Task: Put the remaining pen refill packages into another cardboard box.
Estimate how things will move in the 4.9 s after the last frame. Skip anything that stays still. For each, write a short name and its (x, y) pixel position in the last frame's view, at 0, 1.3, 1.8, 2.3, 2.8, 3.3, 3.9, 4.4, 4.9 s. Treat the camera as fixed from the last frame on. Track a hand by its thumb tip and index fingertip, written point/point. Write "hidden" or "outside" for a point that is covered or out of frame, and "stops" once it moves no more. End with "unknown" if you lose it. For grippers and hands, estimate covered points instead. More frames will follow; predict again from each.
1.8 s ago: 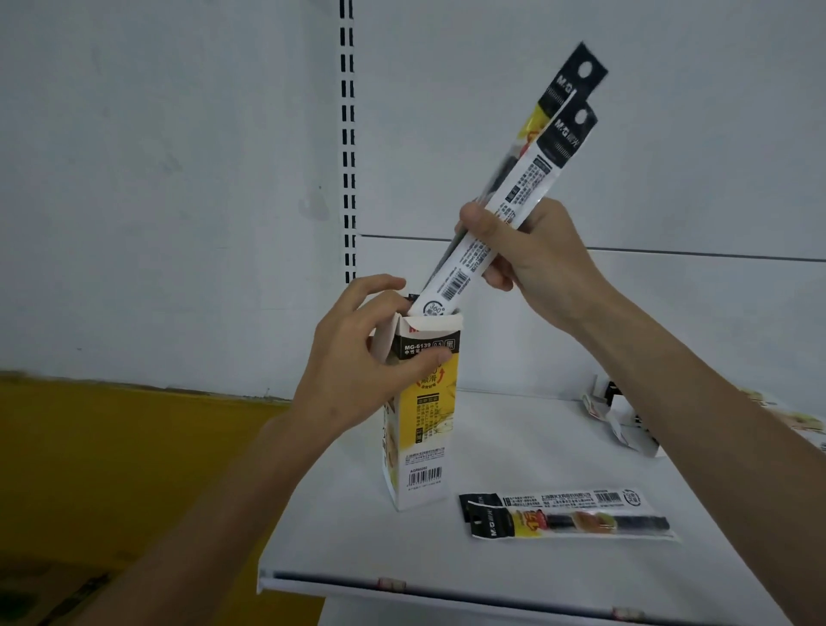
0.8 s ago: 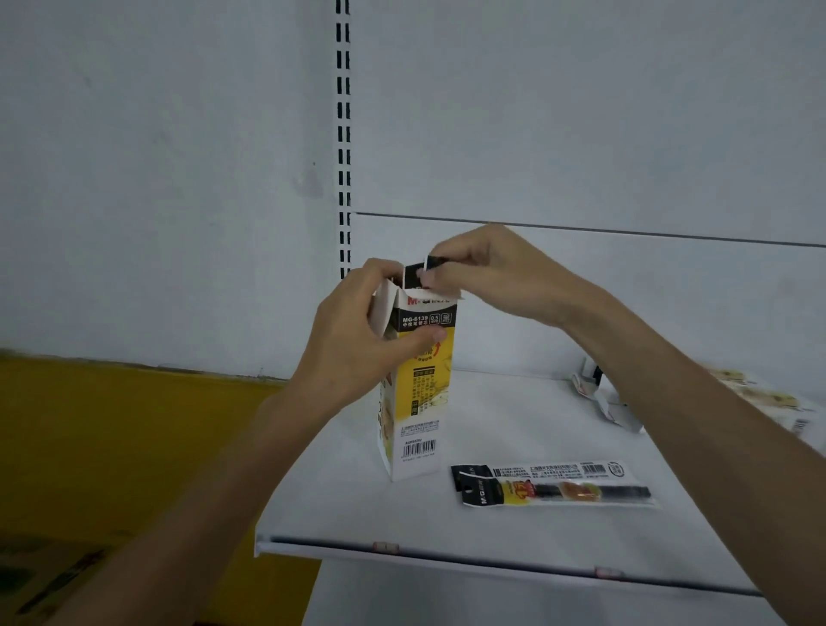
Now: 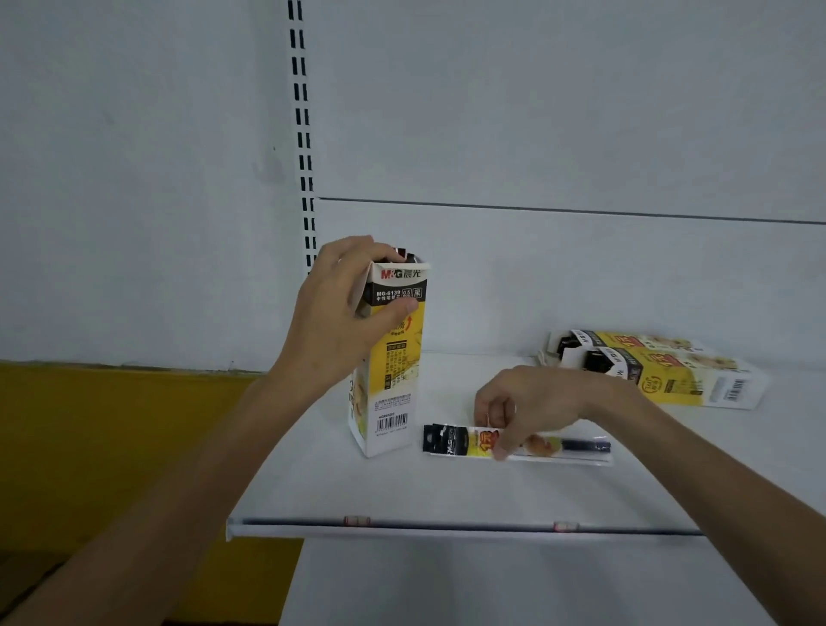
bunch of pen refill packages: (519, 444) (438, 155) (430, 167) (391, 235) (373, 247) (356, 243) hidden hidden hidden
yellow and white refill box: (388, 358) (384, 359) (387, 363) (387, 359) (379, 357) (377, 356) (387, 355) (386, 353) (436, 344)
left hand: (412, 299)/(404, 254) (411, 317)/(395, 276) (412, 318)/(392, 272) (412, 318)/(364, 219) (383, 311)/(330, 251) (375, 310)/(341, 270) (367, 303)/(335, 265) (406, 301)/(341, 241) (442, 298)/(404, 247)
right hand: (495, 458)/(489, 439) (449, 119)/(436, 130) (439, 150)/(423, 150) (394, 223)/(395, 218) (376, 262)/(380, 266) (377, 251)/(376, 242) (388, 309)/(383, 248) (403, 290)/(416, 211) (445, 286)/(471, 223)

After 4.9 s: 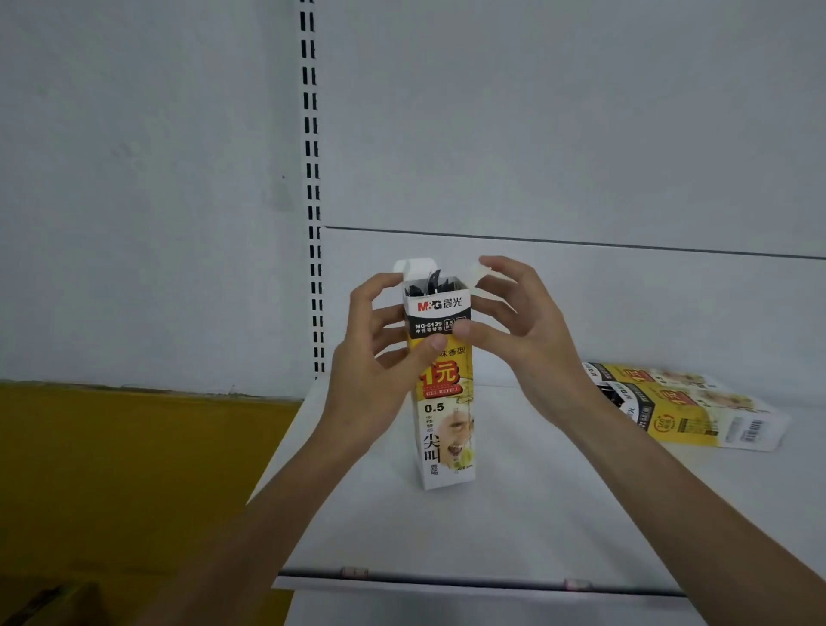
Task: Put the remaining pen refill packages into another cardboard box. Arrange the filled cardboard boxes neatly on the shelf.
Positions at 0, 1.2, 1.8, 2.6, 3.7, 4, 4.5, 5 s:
yellow and white refill box: (441, 385) (649, 388) (648, 395) (776, 476) (778, 457) (778, 460) outside outside
yellow and white refill box: (690, 414) (690, 414) (690, 414) (690, 414) (659, 396) (681, 384) (742, 366) (761, 432)
left hand: (448, 337)/(410, 285) (584, 356)/(571, 295) (583, 353)/(560, 279) (657, 446)/(627, 433) (669, 457)/(637, 399) (663, 453)/(631, 404) (809, 352)/(703, 287) (774, 418)/(783, 321)
right hand: (452, 325)/(478, 260) (584, 284)/(587, 264) (581, 304)/(573, 301) (770, 499)/(739, 406) (730, 435)/(710, 387) (745, 418)/(737, 364) (774, 468)/(790, 418) (813, 361)/(797, 326)

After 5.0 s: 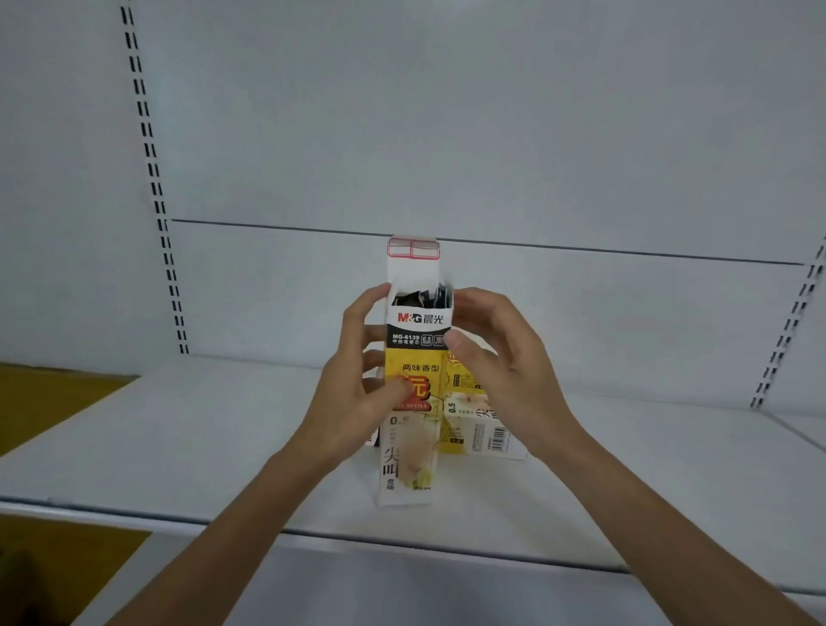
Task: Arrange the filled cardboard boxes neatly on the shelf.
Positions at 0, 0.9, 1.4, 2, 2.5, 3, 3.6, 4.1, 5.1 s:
yellow and white refill box: (462, 428) (462, 428) (462, 428) (462, 428) (462, 428) (449, 398) (443, 382) (442, 382) (470, 383)
yellow and white refill box: (414, 394) (410, 398) (408, 401) (402, 387) (451, 453) (440, 431) (440, 418) (442, 423) (467, 423)
yellow and white refill box: (465, 377) (465, 377) (465, 377) (465, 377) (465, 377) (465, 377) (465, 377) (505, 365) (435, 399)
left hand: (419, 380)/(399, 290) (438, 357)/(398, 291) (430, 359)/(406, 286) (391, 334)/(335, 313) (403, 463)/(355, 414) (408, 449)/(396, 392) (405, 431)/(380, 367) (403, 431)/(378, 368) (438, 367)/(414, 281)
right hand: (444, 329)/(442, 298) (427, 300)/(416, 275) (428, 313)/(412, 305) (404, 464)/(446, 360) (486, 483)/(492, 384) (469, 451)/(510, 382) (534, 357)/(532, 340) (530, 395)/(545, 362) (452, 332)/(444, 293)

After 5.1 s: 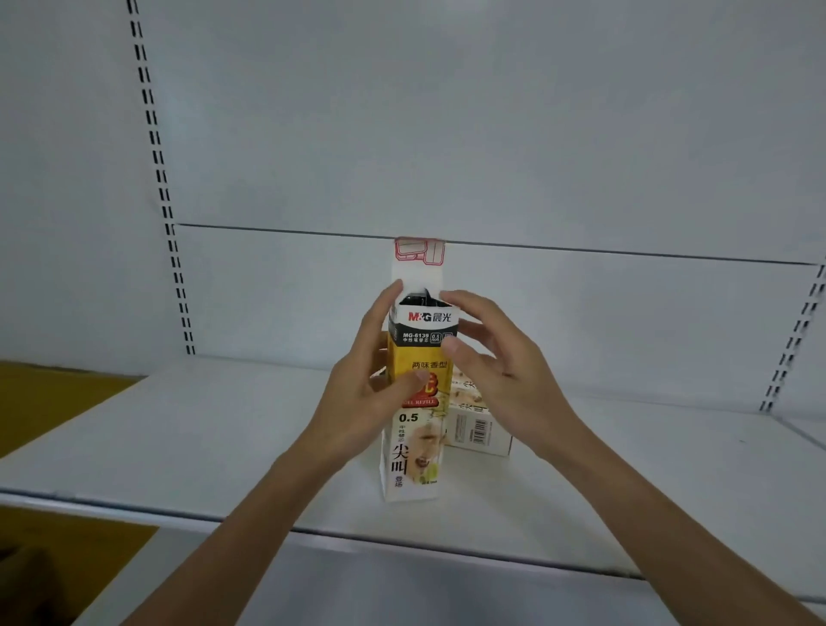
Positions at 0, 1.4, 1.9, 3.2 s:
yellow and white refill box: (462, 383) (462, 383) hidden (435, 355)
yellow and white refill box: (465, 423) (465, 423) (465, 423) (434, 370)
yellow and white refill box: (419, 398) (409, 393) (409, 382) (431, 405)
left hand: (431, 368)/(405, 282) (425, 369)/(391, 293) (411, 343)/(358, 291) (387, 428)/(370, 357)
right hand: (443, 333)/(435, 294) (424, 283)/(411, 271) (412, 410)/(443, 301) (479, 445)/(495, 371)

